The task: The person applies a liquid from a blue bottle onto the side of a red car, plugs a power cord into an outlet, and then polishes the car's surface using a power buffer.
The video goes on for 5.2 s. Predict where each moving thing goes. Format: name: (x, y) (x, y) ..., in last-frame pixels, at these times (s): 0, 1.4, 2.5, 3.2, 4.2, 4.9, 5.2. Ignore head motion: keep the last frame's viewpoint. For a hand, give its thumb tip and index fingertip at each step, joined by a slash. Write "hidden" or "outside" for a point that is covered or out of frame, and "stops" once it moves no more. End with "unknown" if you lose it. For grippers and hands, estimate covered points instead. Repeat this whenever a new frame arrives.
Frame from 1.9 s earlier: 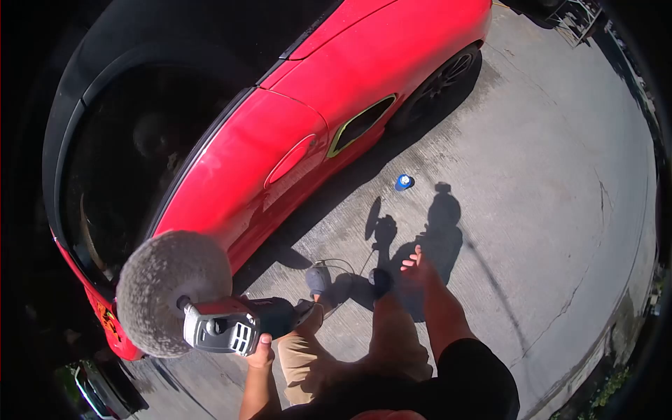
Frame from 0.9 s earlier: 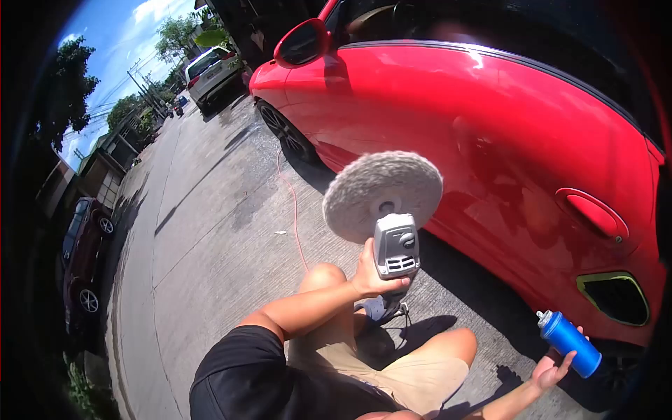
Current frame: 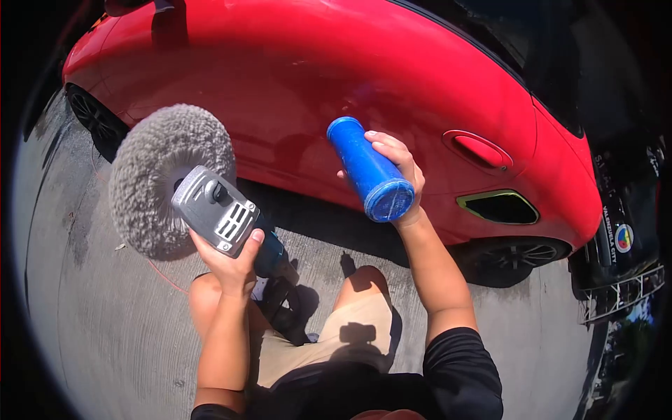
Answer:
teal power buffer with wool pad: (210, 208) (208, 211) (220, 211) (202, 222) (215, 229) (245, 277) (245, 284)
blue bottle: (370, 170) (350, 233) (376, 214) (406, 318) (414, 314) (415, 321) (413, 322)
small silver bottle cap: hidden (346, 188) (370, 171) (409, 317) hidden (427, 331) (425, 331)
left hand: (258, 231)/(206, 204) (256, 236)/(213, 209) (258, 234)/(220, 209) (238, 237)/(219, 221) (247, 240)/(229, 224) (267, 296)/(249, 295) (274, 310)/(265, 314)
right hand: (342, 173)/(375, 144) (353, 240)/(347, 231) (377, 219)/(376, 203) (419, 311)/(413, 309) (425, 309)/(435, 311) (421, 327)/(433, 325) (421, 327)/(433, 325)

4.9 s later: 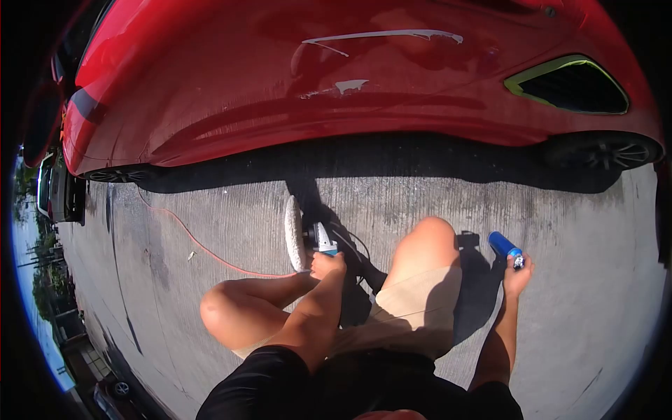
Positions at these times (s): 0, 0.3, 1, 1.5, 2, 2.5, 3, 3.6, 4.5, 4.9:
teal power buffer with wool pad: (317, 239) (322, 244) (296, 265) stops
blue bottle: (505, 248) (502, 250) (372, 238) (284, 283) (271, 255) (320, 245) (317, 216) (228, 169) (295, 138) (307, 135)
small silver bottle cap: (518, 260) (515, 262) (415, 244) (366, 285) (352, 202) (337, 188) (290, 173) (197, 146) (262, 128) (273, 124)
left hand: (341, 253)/(322, 258) (354, 264)/(348, 270) (385, 257)/(386, 215) (271, 312)/(313, 301) (246, 265)/(322, 207) (326, 288)/(349, 233) (328, 258)/(326, 194) (249, 180)/(236, 153) (306, 159)/(284, 122) (321, 156)/(297, 116)
right hand: (511, 256)/(524, 253) (511, 257)/(524, 254) (387, 259)/(412, 229) (375, 299)/(352, 311) (366, 224)/(356, 171) (361, 191)/(332, 169) (339, 157)/(315, 163) (369, 102)/(381, 109) (340, 134)/(306, 112) (330, 131)/(308, 106)

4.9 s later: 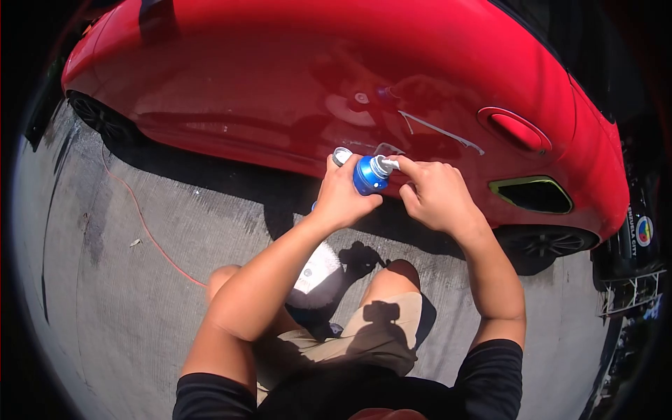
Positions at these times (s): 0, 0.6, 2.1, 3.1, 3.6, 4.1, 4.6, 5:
blue bottle: (366, 177) (334, 202) (310, 277) (379, 194) (395, 213) (409, 222) (324, 412) outside
small silver bottle cap: (341, 156) (337, 164) hidden (339, 155) (369, 168) (362, 169) (342, 194) (415, 218)
left hand: (373, 198)/(362, 160) (371, 205)/(356, 167) (379, 226)/(370, 215) (360, 199)/(351, 172) (368, 225)/(359, 149) (354, 179)/(354, 144) (355, 193)/(352, 185) (349, 191)/(329, 209)
right hand: (408, 185)/(397, 161) (415, 191)/(396, 166) (421, 203)/(399, 169) (394, 235)/(406, 201) (340, 236)/(357, 198) (368, 245)/(388, 196) (377, 242)/(386, 202) (363, 253)/(365, 211)

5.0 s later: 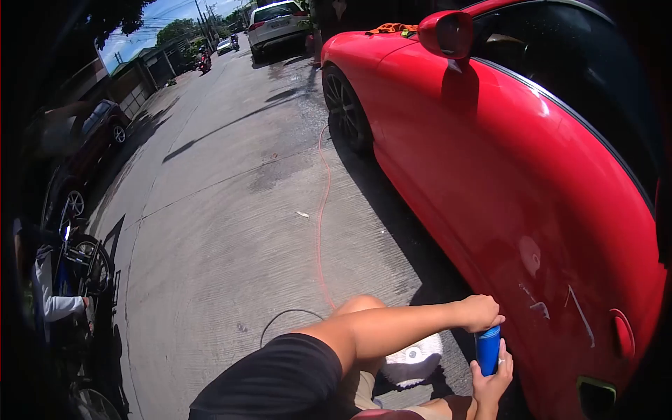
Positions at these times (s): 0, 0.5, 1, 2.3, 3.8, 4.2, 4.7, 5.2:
blue bottle: (487, 350) (476, 366) (513, 409) outside stops
small silver bottle cap: (519, 357) (525, 393) (527, 417) outside stops
left hand: (504, 320)/(481, 322) (534, 322)/(508, 319) (513, 338)/(515, 326) (509, 371)/(515, 359) unknown
right hand: (476, 366)/(502, 339) (478, 367)/(482, 345) (514, 404)/(524, 413) (419, 369)/(423, 366) (450, 415)/(454, 410) (443, 408)/(445, 406) (429, 360)/(451, 360) (416, 364)/(417, 353)

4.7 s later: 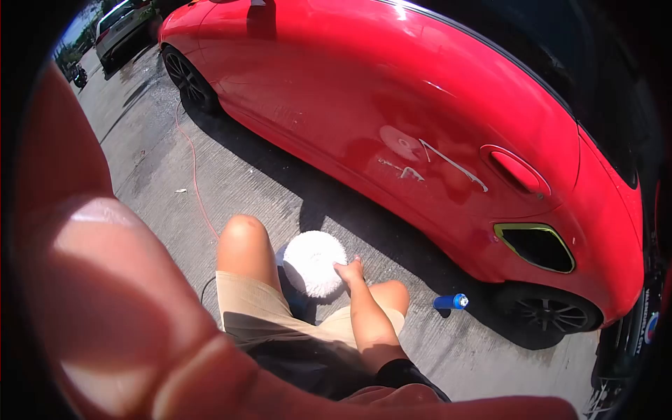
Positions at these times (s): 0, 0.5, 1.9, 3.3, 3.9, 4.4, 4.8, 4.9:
teal power buffer with wool pad: (314, 266) (308, 268) (378, 193) (240, 196) (109, 142) (253, 105) (264, 65) (263, 69)
black power cord with plug: (206, 288) (206, 288) (280, 416) (421, 361) (366, 290) (283, 178) stops
right hand: (337, 263)/(360, 256) (314, 268)/(313, 258) (339, 289)/(354, 270) (279, 292)/(285, 266) (369, 351)/(383, 326) (222, 185)/(250, 180) (219, 141)/(243, 146) (221, 147)/(247, 148)

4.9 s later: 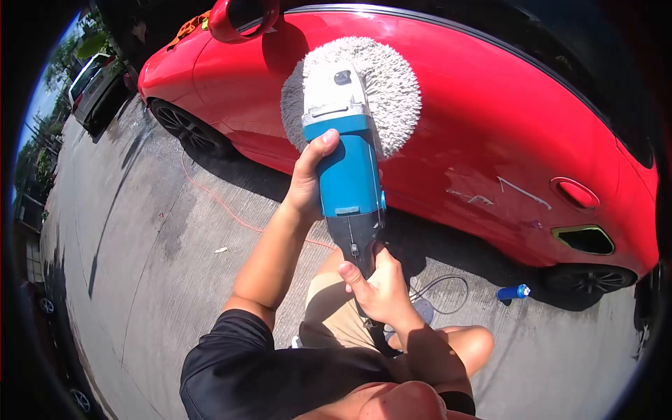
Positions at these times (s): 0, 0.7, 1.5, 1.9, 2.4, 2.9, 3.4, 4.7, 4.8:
teal power buffer with wool pad: (345, 145) (294, 254) (315, 249) (314, 248) (316, 248) (314, 211) (341, 174) (386, 111) (387, 112)
black power cord with plug: (445, 292) (436, 276) (457, 292) (441, 288) stops
left hand: (330, 129)/(366, 131) (288, 276)/(304, 246) (323, 261)/(329, 249) (323, 262)/(329, 249) (323, 258)/(329, 249) (314, 237)/(334, 211) (329, 165)/(360, 162) (342, 17)/(374, 27) (342, 23)/(370, 31)
right hand: (338, 267)/(351, 245) (397, 282)/(397, 272) (424, 303)/(427, 295) (399, 301)/(400, 295) (395, 294)/(396, 293) (335, 293)/(340, 277) (355, 275)/(360, 258) (401, 167)/(399, 200) (403, 173)/(399, 205)

